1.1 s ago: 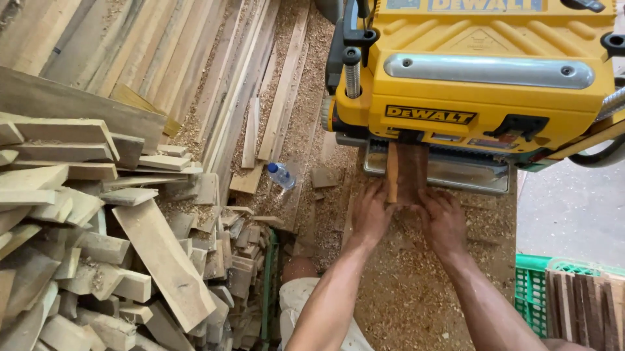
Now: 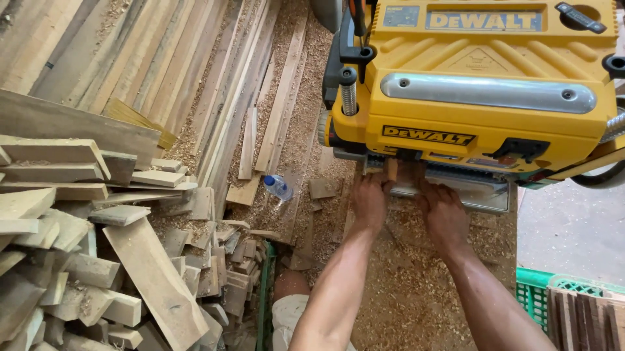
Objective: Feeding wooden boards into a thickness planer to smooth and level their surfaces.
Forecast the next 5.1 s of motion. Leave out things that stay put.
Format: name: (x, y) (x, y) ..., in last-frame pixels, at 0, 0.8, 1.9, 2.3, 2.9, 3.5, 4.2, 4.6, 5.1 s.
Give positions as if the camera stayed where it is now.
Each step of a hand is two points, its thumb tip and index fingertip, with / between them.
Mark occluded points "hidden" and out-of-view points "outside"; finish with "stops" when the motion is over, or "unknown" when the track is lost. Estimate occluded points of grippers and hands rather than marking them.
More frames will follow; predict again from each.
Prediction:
left hand: (396, 184)/(387, 179) (382, 205)/(375, 185) (384, 213)/(374, 185) (383, 216)/(373, 185) (382, 218)/(374, 185) (382, 218)/(373, 184) (380, 206)/(368, 183) (426, 234)/(412, 202) outside
right hand: (416, 195)/(421, 182) (439, 205)/(444, 190) (443, 204)/(442, 191) (442, 203)/(440, 190) (442, 205)/(441, 191) (442, 202)/(441, 190) (438, 230)/(444, 214) outside outside

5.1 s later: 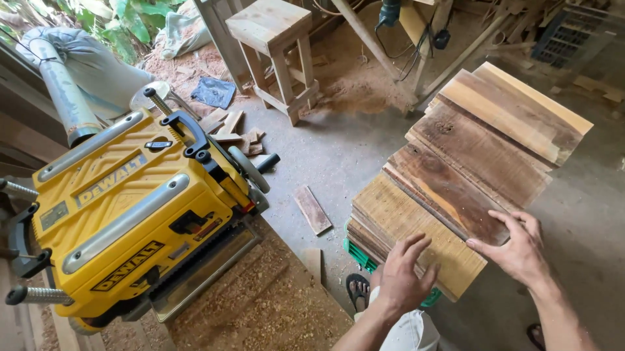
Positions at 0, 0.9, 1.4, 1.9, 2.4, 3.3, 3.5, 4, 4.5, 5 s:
short dark wooden board with knot and pale edge: (447, 195) (362, 249) (241, 310) (202, 336) (179, 340) (194, 330) (200, 333) (233, 327) (222, 316) (202, 322)
left hand: (438, 264)/(430, 240) (356, 308)/(348, 272) (254, 350)/(245, 331) outside outside outside outside (213, 338)/(210, 335) (223, 331)/(230, 333) (218, 347)/(197, 341)
right hand: (471, 248)/(492, 214) (391, 291)/(383, 260) (275, 321)/(269, 300) (238, 337)/(233, 322) (214, 333)/(213, 317) outside/(237, 324) (236, 350)/(241, 325) (240, 292)/(240, 282) (219, 298)/(224, 273) outside/(234, 333)

